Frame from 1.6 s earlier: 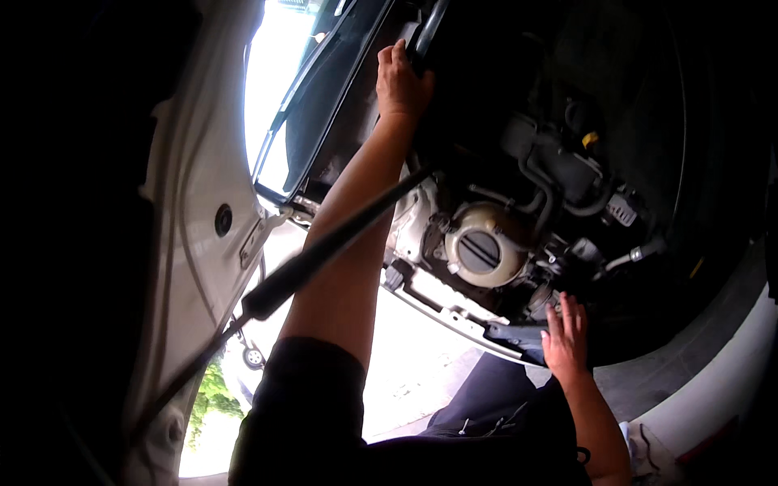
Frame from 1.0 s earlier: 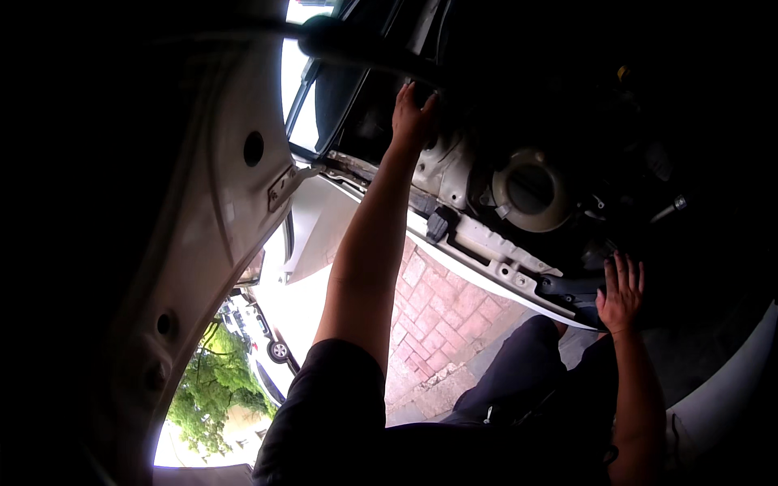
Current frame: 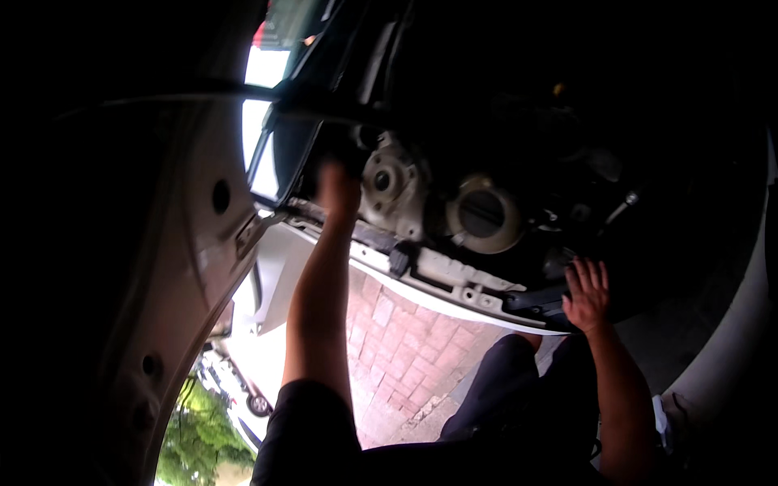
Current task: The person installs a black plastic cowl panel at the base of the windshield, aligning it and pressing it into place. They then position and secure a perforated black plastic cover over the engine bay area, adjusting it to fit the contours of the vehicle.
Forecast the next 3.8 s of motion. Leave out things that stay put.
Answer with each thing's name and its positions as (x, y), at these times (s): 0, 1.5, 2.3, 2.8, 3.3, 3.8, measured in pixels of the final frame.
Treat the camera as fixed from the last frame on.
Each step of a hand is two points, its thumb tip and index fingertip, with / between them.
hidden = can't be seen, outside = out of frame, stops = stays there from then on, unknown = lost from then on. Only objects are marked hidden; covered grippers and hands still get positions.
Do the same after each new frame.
left hand: (348, 175)/(339, 161) (345, 170)/(339, 173) (326, 231)/(305, 237) (344, 209)/(337, 205) (339, 204)/(333, 206) (347, 200)/(336, 198)
right hand: (565, 298)/(570, 267) (568, 302)/(573, 270) (565, 313)/(571, 279) (564, 318)/(570, 284) (565, 314)/(570, 281) (567, 309)/(572, 276)

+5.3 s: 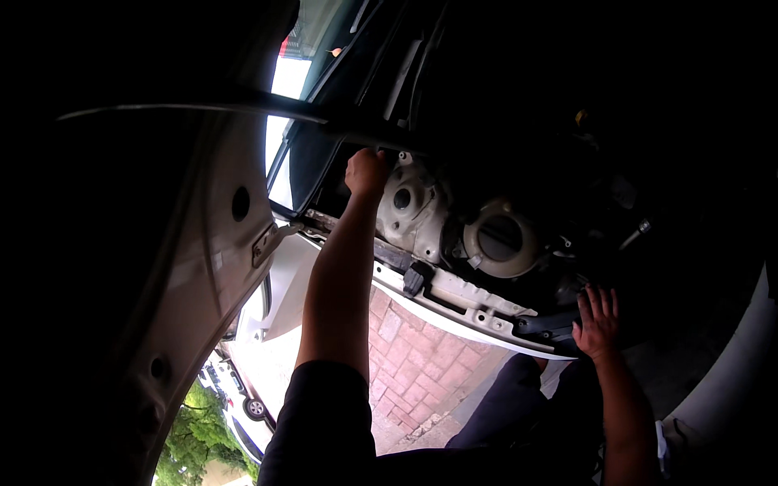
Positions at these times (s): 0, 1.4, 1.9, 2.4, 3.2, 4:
left hand: (384, 151)/(375, 157) (358, 238)/(329, 253) (360, 230)/(331, 250) (363, 223)/(335, 245) (371, 229)/(339, 250) (367, 228)/(336, 251)
right hand: (576, 325)/(582, 295) (579, 320)/(585, 292) (587, 312)/(590, 285) (609, 300)/(610, 273) (413, 122)/(416, 110) (415, 126)/(415, 119)

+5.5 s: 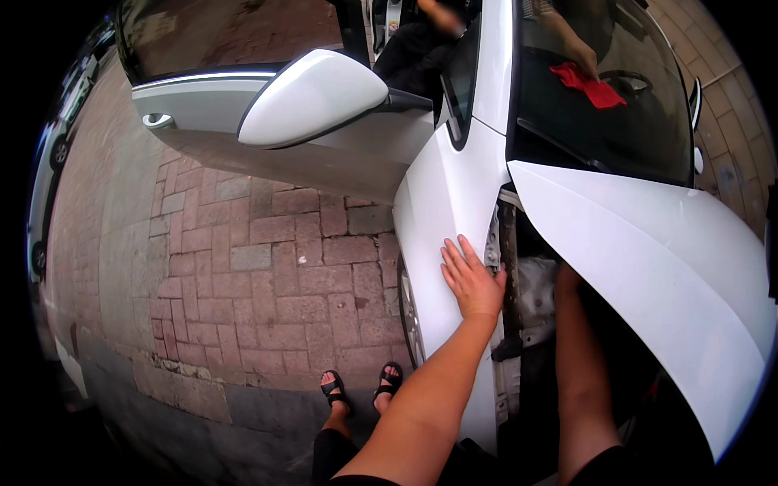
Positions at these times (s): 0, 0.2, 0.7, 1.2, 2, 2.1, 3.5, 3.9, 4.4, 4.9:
right hand: (568, 242)/(570, 245) (568, 241)/(570, 244) (565, 242)/(570, 243) (566, 248)/(569, 247) (564, 244)/(566, 246) (564, 244)/(566, 246) (529, 268)/(542, 254) (595, 412)/(606, 410) (621, 396)/(618, 392) (633, 391)/(631, 387)

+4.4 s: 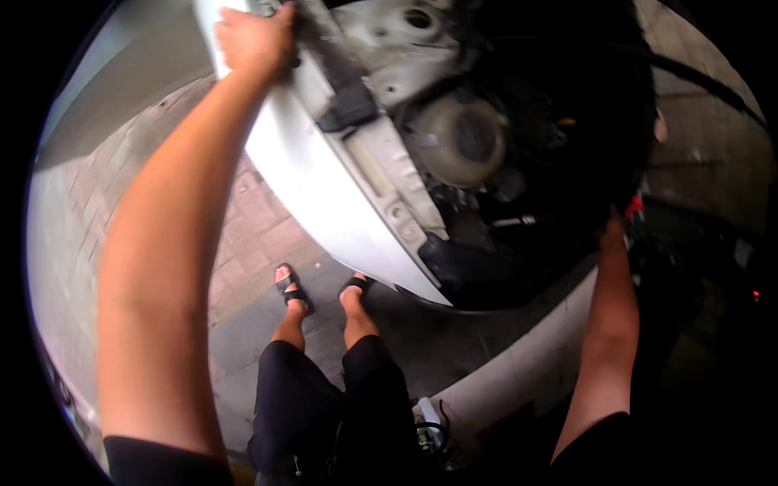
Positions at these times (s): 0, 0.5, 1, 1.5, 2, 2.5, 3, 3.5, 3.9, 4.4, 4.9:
black perforated plastic cowl panel: hidden (620, 116) (661, 219) (570, 394) (420, 401) hidden (81, 269) (76, 311) hidden hidden hidden
left hand: (292, 3)/(223, 9) (289, 3)/(221, 12) (299, 66)/(261, 58) (167, 256)/(222, 253) unknown
right hand: (609, 205)/(603, 201) (623, 198)/(619, 193) (642, 342)/(639, 331) outside outside outside/(673, 469) (239, 256)/(258, 215) (128, 188)/(89, 169) unknown

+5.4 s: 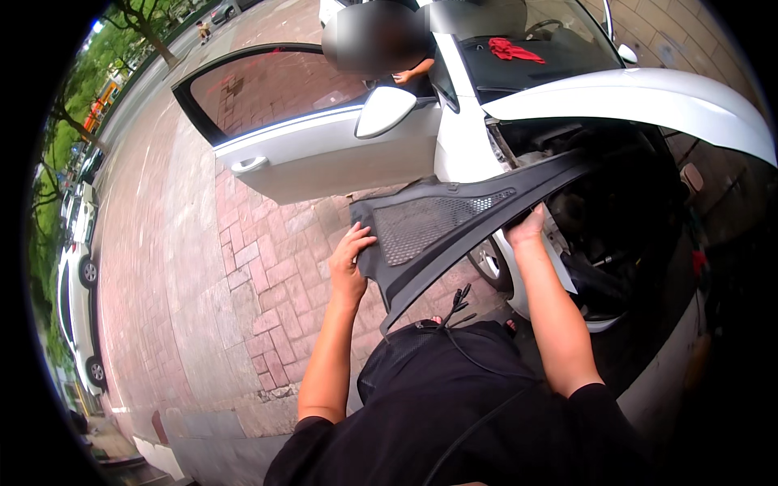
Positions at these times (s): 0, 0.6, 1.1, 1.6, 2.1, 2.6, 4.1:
black perforated plastic cowl panel: (464, 210) (461, 187) (481, 177) (522, 154) (535, 143) (541, 143) (543, 150)
left hand: (373, 249)/(373, 239) (358, 230)/(366, 229) (387, 219)/(401, 216) (449, 187)/(459, 186) (477, 159)/(484, 163) (486, 152)/(493, 154) (494, 159)/(491, 167)
right hand: (536, 189)/(517, 178) (510, 177)/(493, 169) (496, 239)/(495, 234) (522, 211)/(519, 217) (539, 194)/(534, 198) (546, 186)/(542, 190) (539, 196)/(546, 199)

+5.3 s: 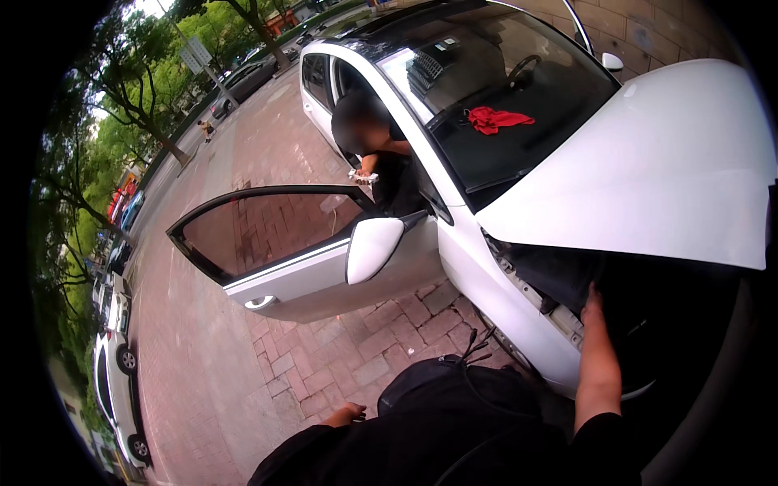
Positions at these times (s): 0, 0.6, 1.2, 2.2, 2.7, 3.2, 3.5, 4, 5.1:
left hand: (368, 403)/(368, 407) (387, 377)/(387, 380) (391, 383)/(391, 386) (392, 383)/(392, 388) (392, 384)/(391, 389) (393, 381)/(394, 386) stops
right hand: (594, 279)/(592, 281) (588, 289)/(581, 291) (596, 302)/(586, 304) (603, 318)/(592, 321) (604, 323)/(594, 326) (603, 324)/(592, 327) (603, 324)/(592, 327) (604, 327)/(594, 329) (607, 330)/(596, 332)

